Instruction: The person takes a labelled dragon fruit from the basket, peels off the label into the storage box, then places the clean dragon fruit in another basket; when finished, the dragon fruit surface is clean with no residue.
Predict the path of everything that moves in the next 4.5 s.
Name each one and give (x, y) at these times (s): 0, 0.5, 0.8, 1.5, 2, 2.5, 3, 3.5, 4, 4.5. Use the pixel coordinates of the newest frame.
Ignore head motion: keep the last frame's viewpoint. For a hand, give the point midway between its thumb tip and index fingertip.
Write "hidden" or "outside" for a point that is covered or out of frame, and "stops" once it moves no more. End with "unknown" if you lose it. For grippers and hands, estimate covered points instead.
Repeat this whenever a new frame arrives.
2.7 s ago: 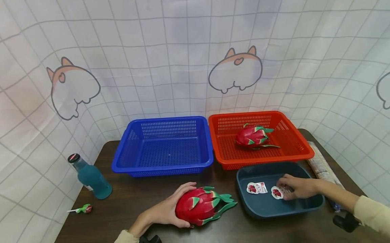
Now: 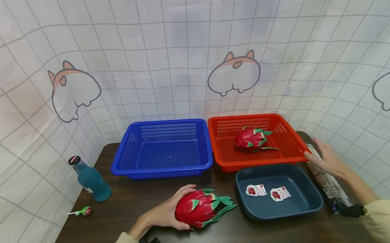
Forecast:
red dragon fruit with green tips: (198, 209) (199, 208) (198, 209) (198, 208) (199, 209) (200, 209) (198, 207) (194, 198) (220, 169) (245, 146)
left hand: (193, 203) (193, 203) (194, 204) (194, 204) (196, 204) (199, 203) (195, 200) (190, 189) (216, 165) (240, 141)
right hand: (304, 144) (294, 146) stops

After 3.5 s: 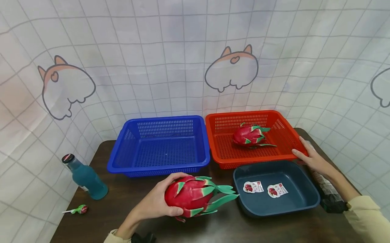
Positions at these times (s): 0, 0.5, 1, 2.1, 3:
red dragon fruit with green tips: (191, 196) (217, 167) (243, 143) (245, 145) (241, 149)
left hand: (187, 187) (213, 162) (238, 138) (242, 143) (236, 146)

